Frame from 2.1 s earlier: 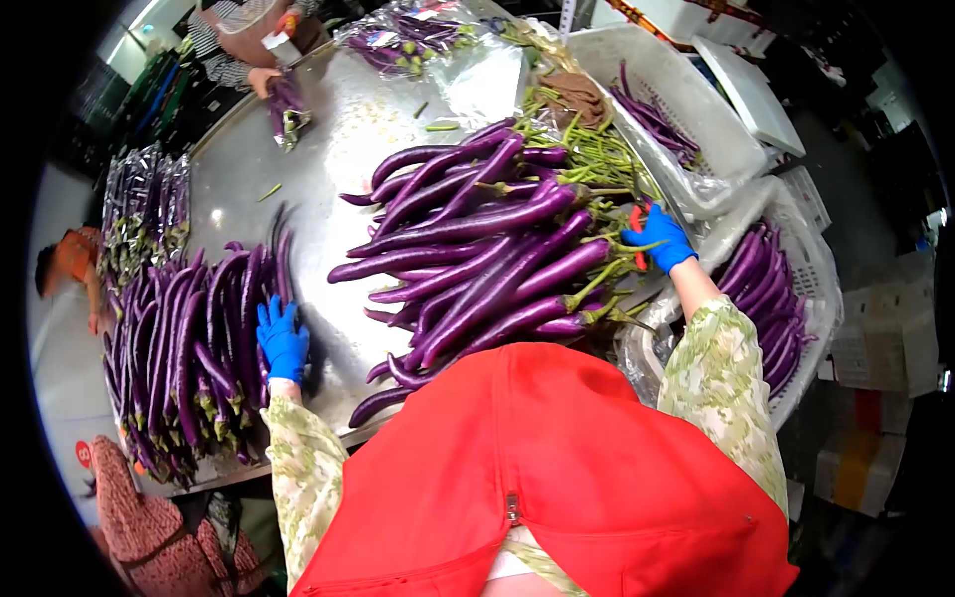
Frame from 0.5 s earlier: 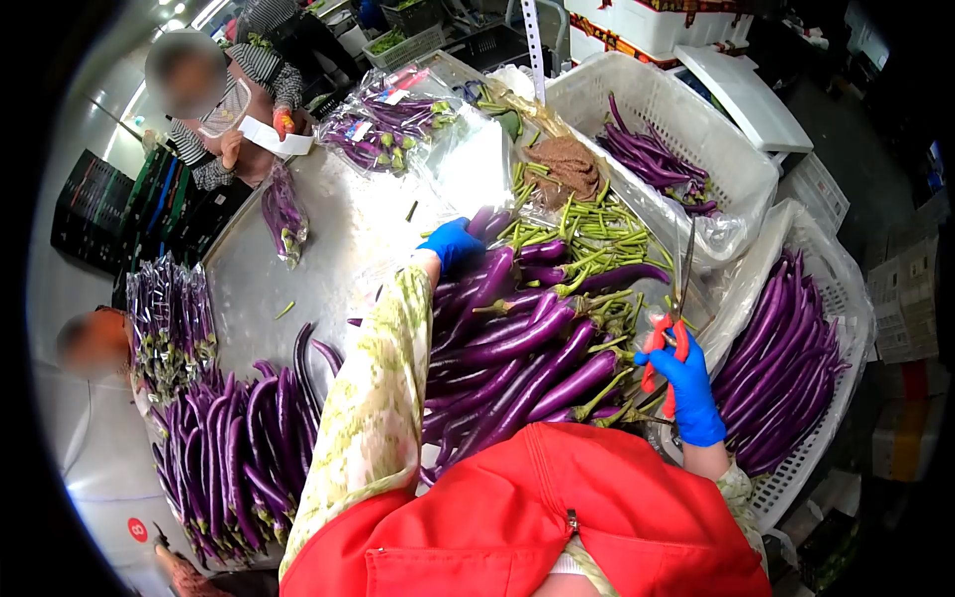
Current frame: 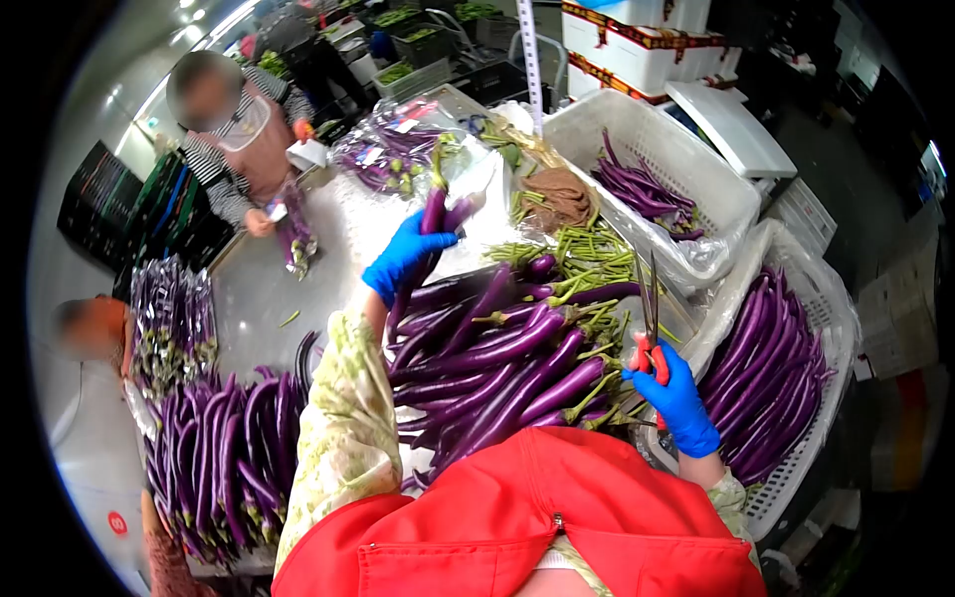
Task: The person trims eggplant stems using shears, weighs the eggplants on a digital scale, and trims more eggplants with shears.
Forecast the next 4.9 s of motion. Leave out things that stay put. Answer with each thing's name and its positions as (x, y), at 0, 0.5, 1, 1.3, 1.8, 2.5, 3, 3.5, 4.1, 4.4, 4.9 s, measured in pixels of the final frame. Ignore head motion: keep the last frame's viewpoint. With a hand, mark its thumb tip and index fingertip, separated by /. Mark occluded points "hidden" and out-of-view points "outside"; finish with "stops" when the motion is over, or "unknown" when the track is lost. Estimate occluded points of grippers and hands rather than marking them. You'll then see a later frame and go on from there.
red-handled shears: (651, 340) (613, 308) (600, 343) (606, 349) (602, 361) (632, 344) (598, 307) (643, 315) (667, 322) (664, 326) (585, 337)
pair of purple eggplants: (430, 239) (410, 333) (464, 390) (470, 386) (494, 408) (454, 426) (260, 444) (306, 391) stops
pair of purple eggplants: hidden hidden (440, 295) (440, 295) (440, 295) (440, 295) (440, 295) (440, 295) (440, 285) (436, 289) (395, 319)
left hand: (455, 239)/(456, 217) (441, 353)/(446, 311) (502, 397)/(512, 366) (506, 402)/(515, 360) (521, 430)/(540, 390) (486, 441)/(503, 399) (247, 447)/(246, 441) (330, 441)/(343, 436) (455, 307)/(446, 256) (438, 314)/(430, 261) (407, 347)/(369, 287)
right hand: (631, 375)/(637, 338) (615, 348)/(615, 294) (607, 379)/(599, 333) (618, 383)/(608, 342) (619, 394)/(601, 354) (628, 366)/(618, 335) (591, 349)/(581, 309) (625, 350)/(620, 312) (642, 359)/(642, 323) (639, 363)/(639, 325) (591, 369)/(588, 327)

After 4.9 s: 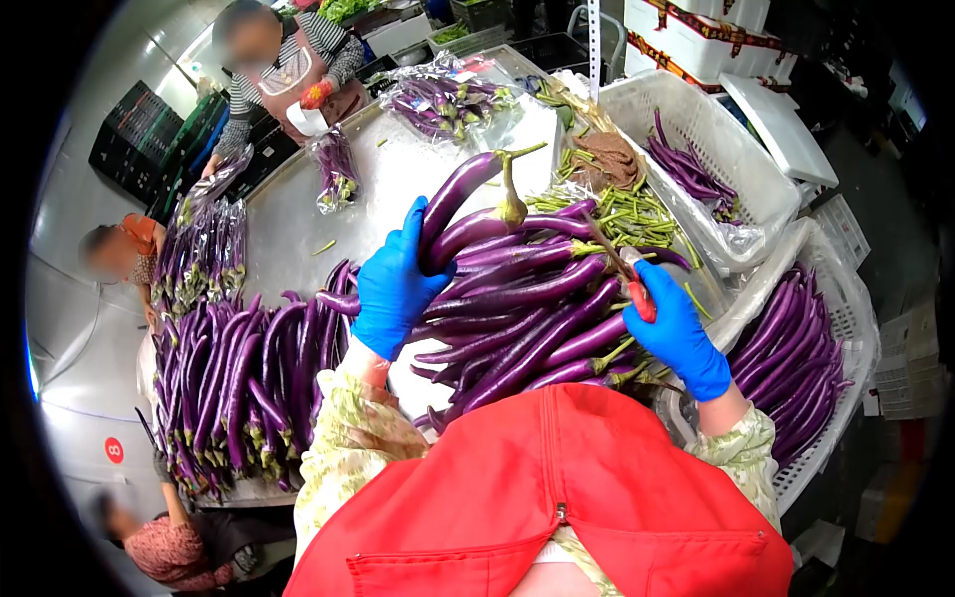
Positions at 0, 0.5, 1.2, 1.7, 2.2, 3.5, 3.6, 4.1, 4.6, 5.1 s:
red-handled shears: (627, 276) (625, 274) (637, 280) (592, 252) (638, 245) (692, 259) (693, 259) (695, 271) (701, 291) (691, 311)
pair of purple eggplants: (440, 239) (481, 258) (468, 249) (474, 270) (233, 262) (223, 350) stops
pair of purple eggplants: hidden hidden hidden hidden (515, 232) (515, 232) (538, 233) (539, 243) (544, 230) (516, 185)
left hand: (449, 265)/(422, 198) (478, 287)/(476, 218) (465, 282)/(450, 214) (466, 299)/(459, 229) (264, 281)/(218, 269) (484, 255)/(478, 203) (517, 243)/(512, 201) (529, 246)/(534, 230) (545, 232)/(540, 223) (498, 192)/(510, 164)
right hand: (629, 310)/(631, 267) (638, 289)/(637, 256) (635, 326)/(622, 296) (590, 295)/(579, 271) (626, 279)/(616, 252) (671, 289)/(665, 264) (674, 292)/(667, 267) (672, 299)/(670, 273) (671, 316)/(678, 289) (682, 344)/(694, 309)

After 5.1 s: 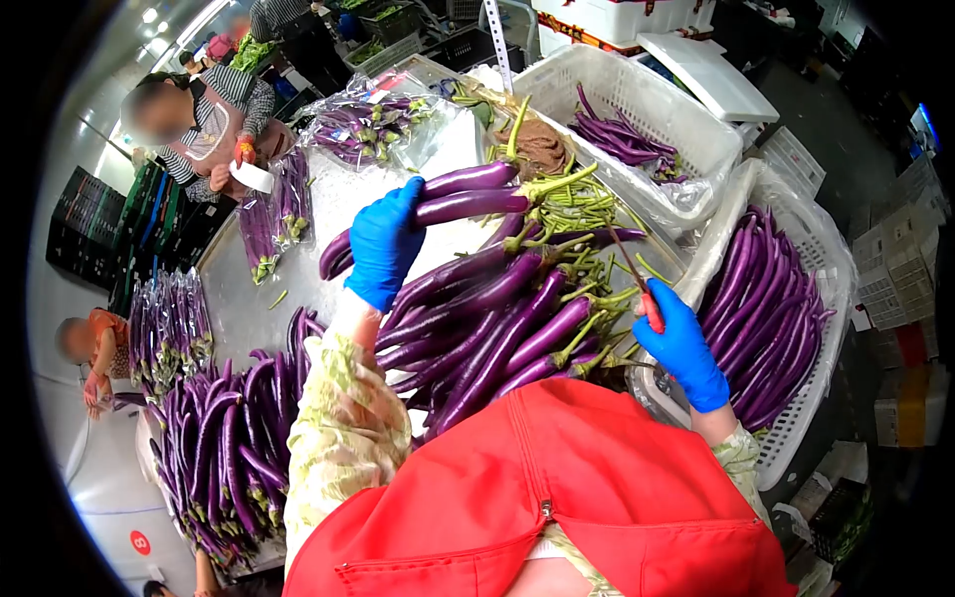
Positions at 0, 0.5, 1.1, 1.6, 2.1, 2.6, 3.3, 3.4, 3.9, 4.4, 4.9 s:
red-handled shears: (642, 287) (613, 286) (608, 310) (582, 313) (582, 321) (613, 288) (583, 289) (602, 281) (649, 275) (619, 306) (601, 286)
pair of purple eggplants: (440, 199) (459, 262) (423, 300) (446, 335) (444, 343) (224, 357) (166, 436) (167, 426) (186, 417) (186, 417) hidden
pair of purple eggplants: hidden hidden hidden (453, 279) (453, 279) (453, 279) (453, 279) (453, 279) (453, 279) (435, 258) (461, 293)
left hand: (417, 215)/(421, 184) (435, 289)/(438, 254) (400, 323)/(402, 286) (427, 339)/(436, 307) (425, 343)/(434, 308) (256, 340)/(227, 327) (168, 417)/(162, 417) (168, 420)/(165, 416) (430, 325)/(417, 267) (420, 278)/(427, 225) (439, 326)/(448, 261)
right hand: (639, 323)/(644, 284) (610, 320)/(614, 277) (615, 348)/(604, 315) (603, 355)/(586, 318) (604, 359)/(581, 328) (606, 325)/(596, 291) (579, 314)/(574, 278) (593, 316)/(588, 279) (629, 316)/(627, 280) (620, 347)/(614, 316) (601, 327)/(594, 293)

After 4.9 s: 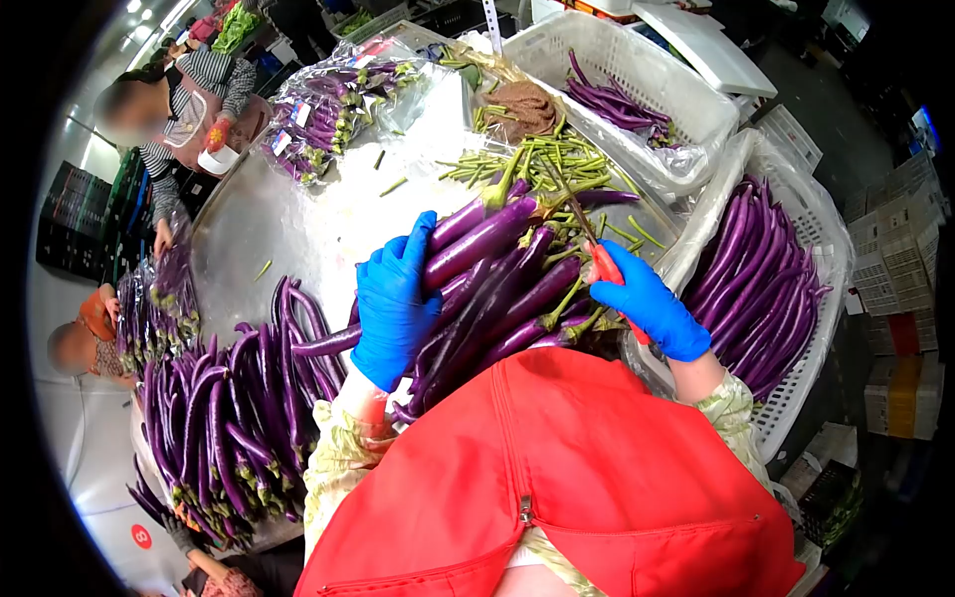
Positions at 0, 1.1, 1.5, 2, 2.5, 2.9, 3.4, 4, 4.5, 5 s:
red-handled shears: (592, 243) (567, 261) (600, 224) (597, 218) (650, 230) (652, 254) (644, 257) (610, 265) (600, 266) (590, 262)
pair of purple eggplants: (445, 251) (437, 289) (157, 317) (160, 416) (166, 387) (193, 390) (193, 390) (193, 390) hidden hidden
bunch of three purple eggplants: (476, 311) (476, 311) (476, 311) (476, 311) (476, 311) (493, 294) (480, 301) (487, 312) (499, 296) (416, 273)
left hand: (421, 284)/(430, 213) (441, 304)/(445, 253) (209, 316)/(174, 298) (166, 411)/(160, 403) (153, 389)/(150, 372) (499, 319)/(478, 250) (486, 324)/(455, 271) (503, 330)/(496, 291) (512, 310)/(516, 277) (412, 308)/(424, 266)
right hand: (593, 286)/(586, 250) (587, 292)/(579, 256) (592, 263)/(584, 226) (588, 254)/(582, 219) (628, 271)/(629, 234) (628, 287)/(631, 252) (626, 293)/(624, 256) (597, 301)/(596, 263) (588, 298)/(597, 262) (596, 294)/(591, 248)

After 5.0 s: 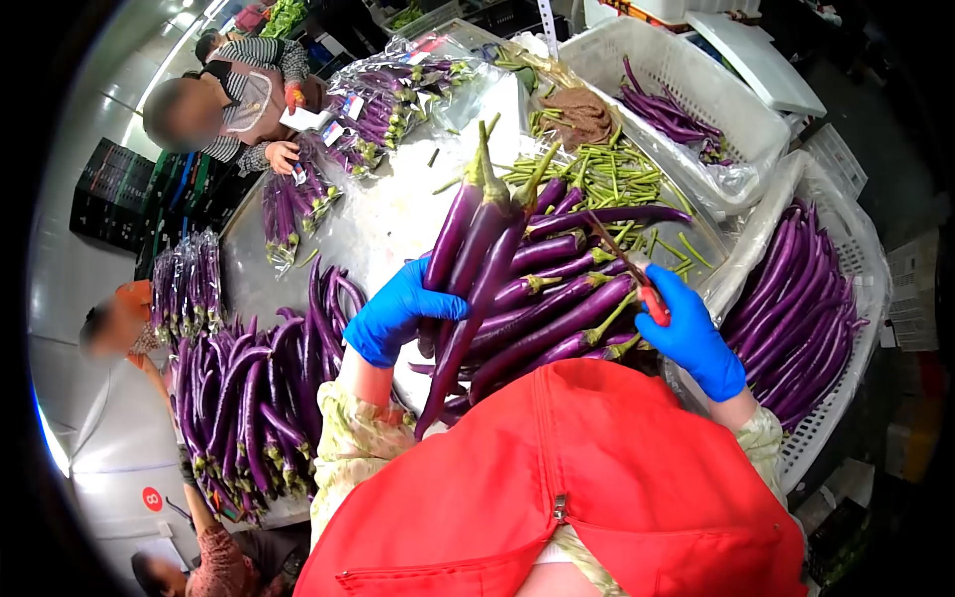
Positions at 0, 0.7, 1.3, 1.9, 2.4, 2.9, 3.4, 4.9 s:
red-handled shears: (642, 281) (663, 283) (668, 287) (656, 274) (643, 277) (677, 235) (676, 220) (577, 201)
bunch of three purple eggplants: (467, 276) (535, 314) (534, 337) (517, 308) (517, 308) (271, 311) (202, 398) (209, 395)
slender dark purple eggplant: (609, 215) (609, 215) (609, 215) (609, 215) (609, 215) (609, 215) (609, 215) (546, 222)
left hand: (465, 315)/(478, 273) (539, 355)/(559, 313) (533, 386)/(566, 344) (528, 341)/(532, 291) (520, 340)/(525, 298) (261, 333)/(259, 311) (195, 381)/(195, 383) (471, 265)/(472, 247)
right hand: (644, 314)/(644, 267) (663, 298)/(665, 272) (671, 294)/(657, 264) (660, 295)/(656, 261) (655, 295)/(646, 264) (671, 269)/(669, 237) (662, 251)/(664, 210) (590, 211)/(580, 193)

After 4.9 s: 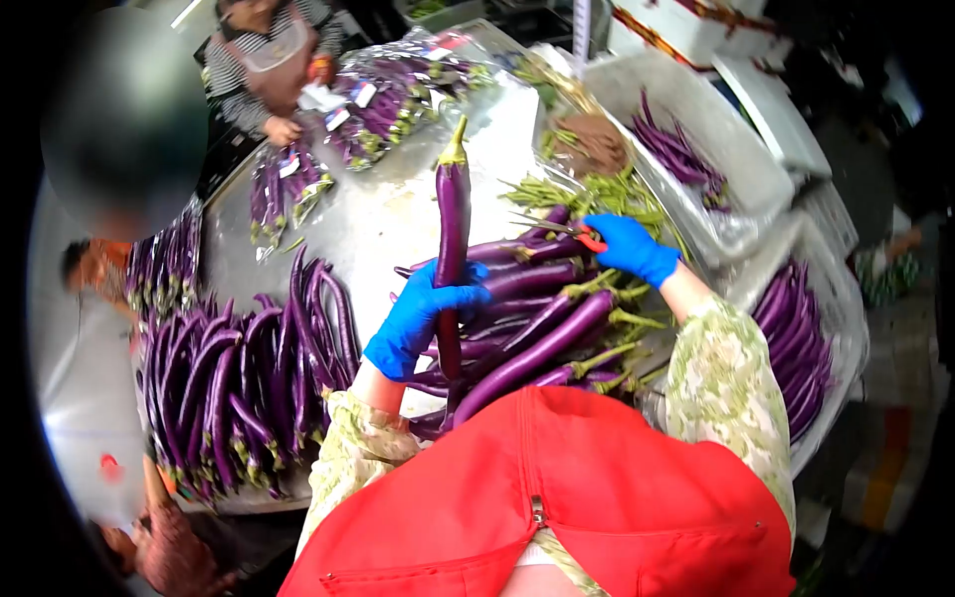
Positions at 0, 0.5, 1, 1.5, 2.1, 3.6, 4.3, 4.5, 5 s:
red-handled shears: (582, 234) (599, 141) (565, 242) (631, 255) (615, 281) (690, 264) (710, 284) (692, 282) (708, 306)
long purple eggplant: (452, 246) (267, 367) (382, 412) (494, 378) (476, 359) (152, 387) (189, 378) (189, 378) hidden
slender dark purple eggplant: (545, 248) (556, 177) (506, 277) (508, 334) (491, 357) (161, 391) (208, 381) (208, 381) hidden
pair of purple eggplants: hidden hidden hidden (450, 279) (450, 279) (450, 279) (450, 279) (450, 279) (510, 270)
left hand: (477, 295)/(479, 274) (502, 236)/(522, 164) (504, 318)/(517, 244) (486, 378)/(523, 322) (477, 382)/(504, 353) (160, 369)/(153, 365) (272, 272)/(263, 239) (494, 301)/(495, 229) (484, 316)/(493, 248)
right hand: (593, 246)/(587, 226) (548, 206)/(556, 150) (545, 297)/(545, 249) (626, 289)/(633, 239) (616, 319)/(613, 270) (661, 293)/(668, 259) (680, 305)/(689, 278) (665, 306)/(674, 277) (679, 326)/(690, 297)

